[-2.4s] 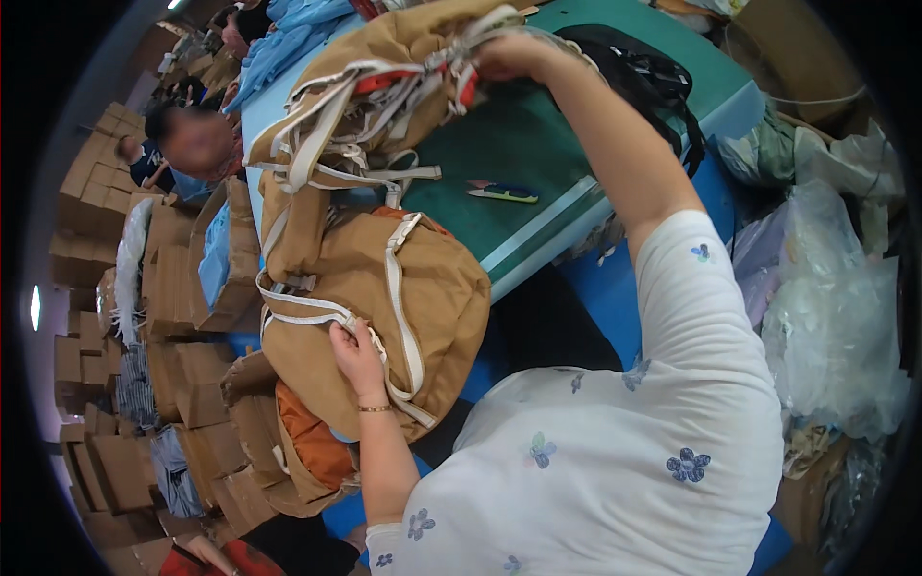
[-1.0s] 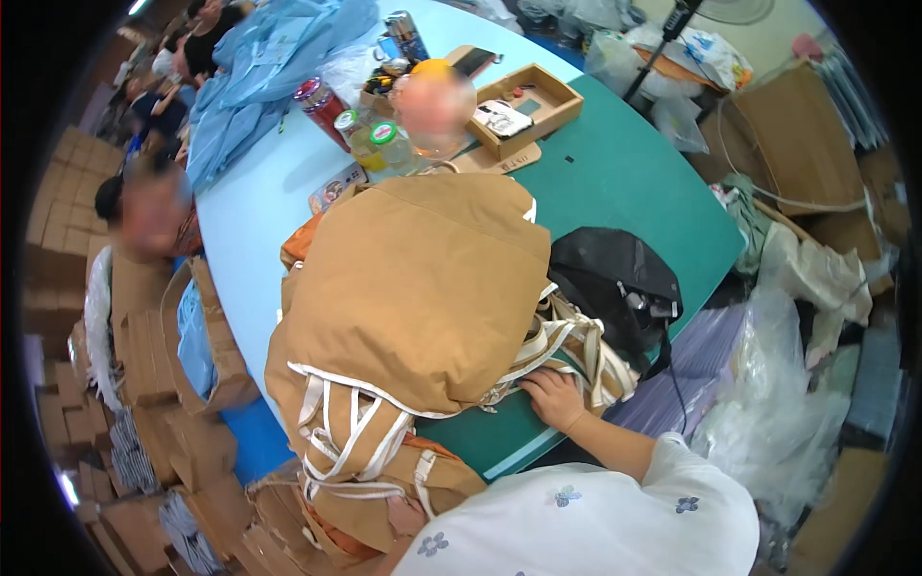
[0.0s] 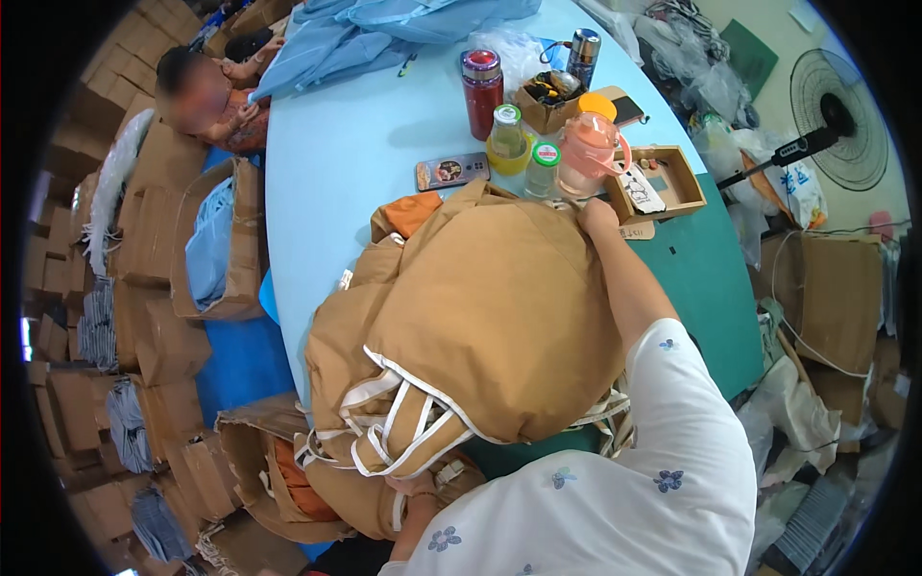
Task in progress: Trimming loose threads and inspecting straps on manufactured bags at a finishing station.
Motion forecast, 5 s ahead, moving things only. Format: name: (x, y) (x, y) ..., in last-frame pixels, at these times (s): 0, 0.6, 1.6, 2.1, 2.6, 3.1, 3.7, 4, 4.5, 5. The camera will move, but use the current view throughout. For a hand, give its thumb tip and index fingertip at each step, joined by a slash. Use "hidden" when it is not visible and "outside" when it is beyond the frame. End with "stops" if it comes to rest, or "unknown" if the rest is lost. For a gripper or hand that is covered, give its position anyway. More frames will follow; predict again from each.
roll of white tape: (571, 207) (484, 327) (325, 534) outside (315, 561) (370, 561) outside outside outside outside
tan backpack with white straps: (396, 490) (391, 476) (375, 502) stops
left hand: (415, 453)/(394, 447) (414, 452)/(404, 452) (346, 538)/(347, 530) (310, 565)/(299, 546) (326, 556)/(321, 550) (377, 575)/(361, 566) outside outside outside outside
right hand: (581, 213)/(589, 210) (534, 320)/(537, 306) (343, 531)/(328, 515) (393, 511)/(383, 503) (380, 508)/(369, 500) (365, 540)/(350, 538) outside/(350, 561) (381, 573)/(355, 562) (383, 552)/(366, 542) outside

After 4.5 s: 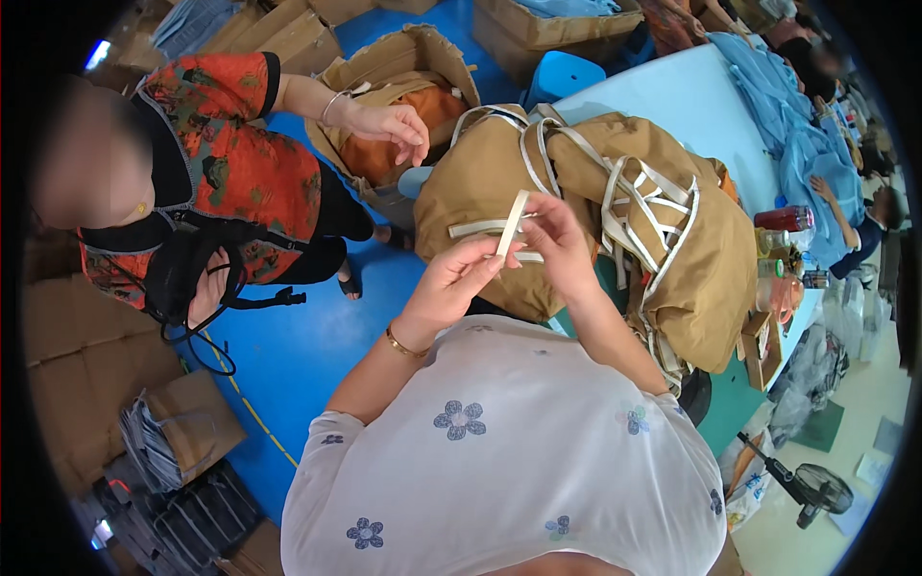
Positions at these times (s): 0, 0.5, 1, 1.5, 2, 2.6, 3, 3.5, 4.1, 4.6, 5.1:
roll of white tape: (511, 226) (485, 220) (484, 224) (486, 229) (463, 260) (430, 279) (419, 286) (409, 278) (396, 283) (384, 279) (388, 310)
left hand: (496, 264)/(517, 251) (494, 268)/(500, 253) (495, 274)/(501, 255) (497, 275)/(499, 260) (477, 263)/(473, 245) (438, 246)/(439, 242) (434, 263)/(431, 246) (411, 271)/(417, 257) (396, 282)/(397, 272) (396, 292)/(389, 284) (402, 299)/(414, 288)
right hand: (527, 224)/(527, 201) (507, 259)/(520, 236) (509, 263)/(525, 244) (521, 257)/(532, 247) (492, 221)/(498, 202) (479, 179)/(485, 160) (478, 158)/(483, 139) (480, 132)/(486, 117) (489, 122)/(498, 107) (514, 104)/(522, 91) (526, 93)/(535, 80)

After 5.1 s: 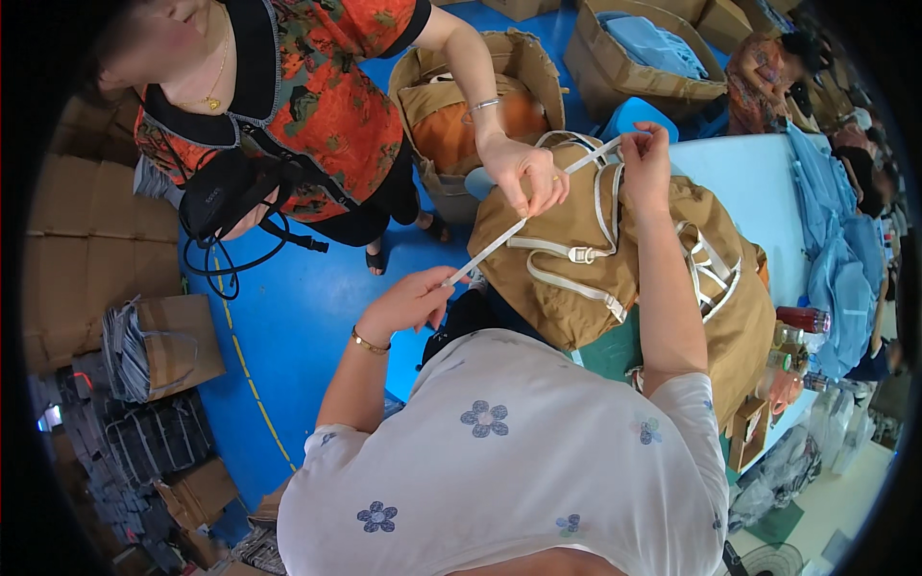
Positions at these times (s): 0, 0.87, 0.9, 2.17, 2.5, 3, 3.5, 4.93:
roll of white tape: (435, 295) (443, 298) (443, 298) (533, 204) (577, 173) (652, 263) (733, 362) (728, 332)
left hand: (454, 289)/(466, 282) (451, 299)/(455, 308) (452, 298)/(455, 307) (518, 194)/(542, 190) (576, 131)/(612, 139) (669, 221)/(699, 228) (540, 312)/(561, 302) (519, 258)/(523, 253)
right hand: (624, 136)/(636, 127) (631, 141)/(639, 130) (631, 142)/(637, 132) (566, 218)/(554, 210) (609, 205)/(601, 194) (650, 305)/(646, 286) (716, 379)/(715, 371) (436, 371)/(444, 365)

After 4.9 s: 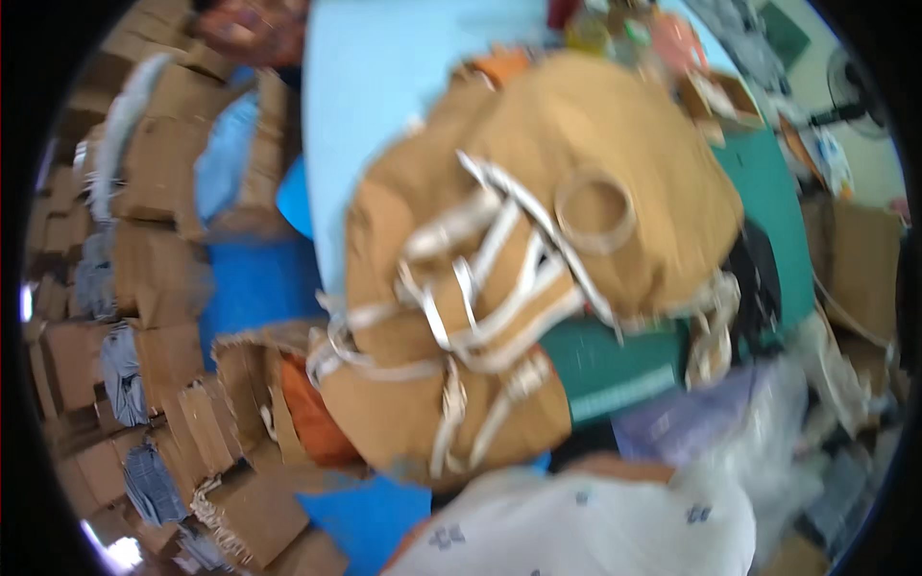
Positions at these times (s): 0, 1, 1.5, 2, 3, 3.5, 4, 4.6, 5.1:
blue plastic stool: hidden (544, 487) (598, 474) (562, 469) (528, 453) (503, 440) (515, 433) (508, 458) (508, 458)
left hand: (457, 409)/(453, 397) (510, 504)/(506, 492) (510, 493)/(514, 489) (501, 485)/(503, 485) (477, 409)/(482, 405) (520, 389)/(525, 383) unknown
right hand: (561, 496)/(558, 481) (588, 458)/(588, 450) (603, 476)/(600, 475) (574, 492)/(584, 486) (615, 404)/(617, 397) (536, 452)/(531, 441) (526, 422)/(526, 414) (535, 422)/(531, 415) (551, 462)/(551, 457)

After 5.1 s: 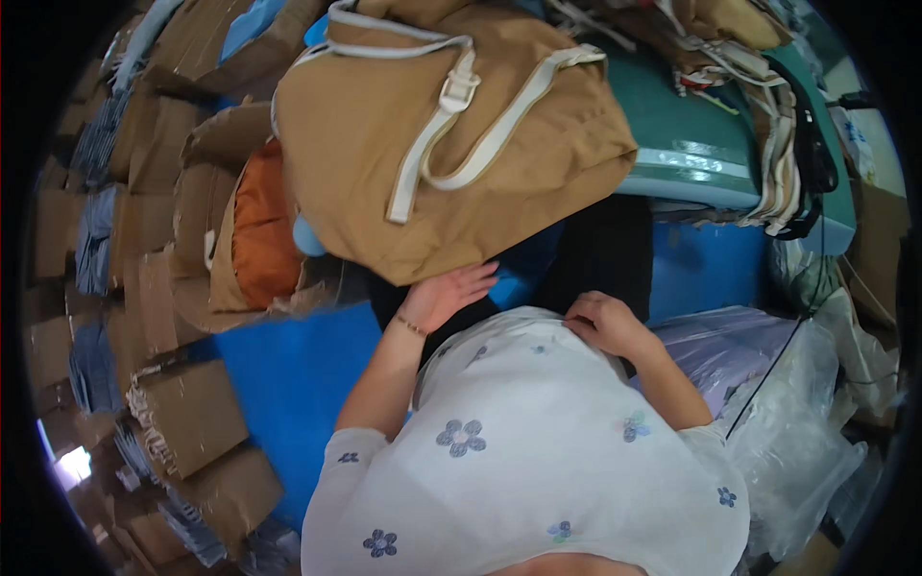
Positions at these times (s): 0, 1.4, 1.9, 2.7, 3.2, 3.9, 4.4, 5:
tan backpack with white straps: (447, 137) (447, 137) (447, 137) (447, 137) (447, 137) (447, 137) (440, 128) (433, 124)
blue and yellow thread snips: (715, 99) (697, 108) (696, 108) (695, 108) (697, 110) (687, 104) (691, 113) (640, 105)
left hand: (450, 262)/(485, 266) (453, 341)/(451, 320) unknown
right hand: (571, 323)/(571, 318) (703, 114)/(705, 103) (700, 109)/(703, 103) (700, 114)/(703, 106) (701, 115)/(706, 113) (692, 109)/(697, 104) (699, 129)/(699, 117) (615, 113)/(613, 112)

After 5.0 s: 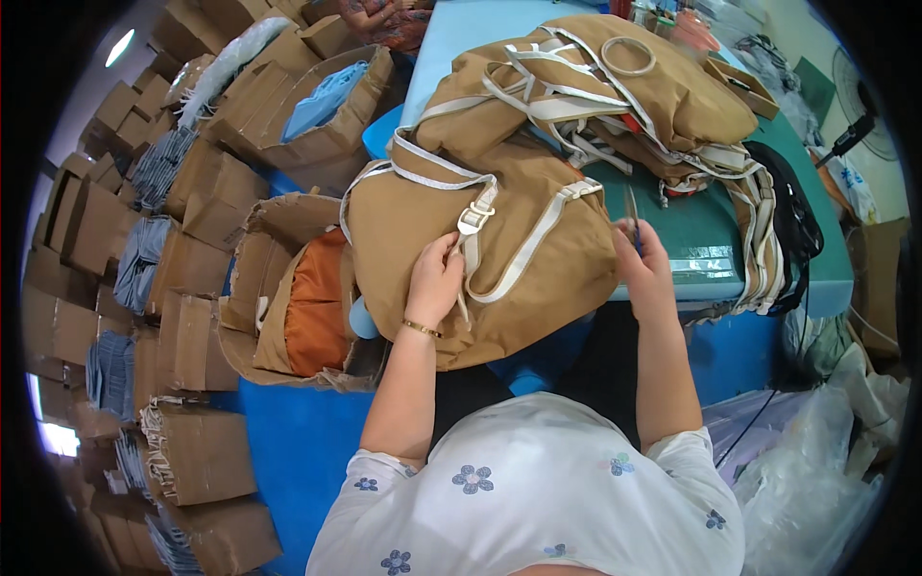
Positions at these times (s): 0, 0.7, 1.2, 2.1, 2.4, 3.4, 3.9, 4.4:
blue and yellow thread snips: (634, 223) (576, 227) (491, 218) (494, 226) (498, 212) (530, 224) stops
left hand: (457, 256)/(456, 238) (483, 231)/(473, 199) (450, 283)/(455, 253) (462, 287)/(447, 272) (475, 283)/(490, 277) (465, 300)/(480, 298) (472, 321)/(452, 295) (443, 324)/(426, 295)
right hand: (614, 232)/(613, 231) (559, 234)/(555, 229) (477, 238)/(493, 230) (466, 249)/(467, 229) (475, 234)/(471, 215) (497, 252)/(504, 234) (500, 238)/(506, 230) (503, 237)/(505, 229)

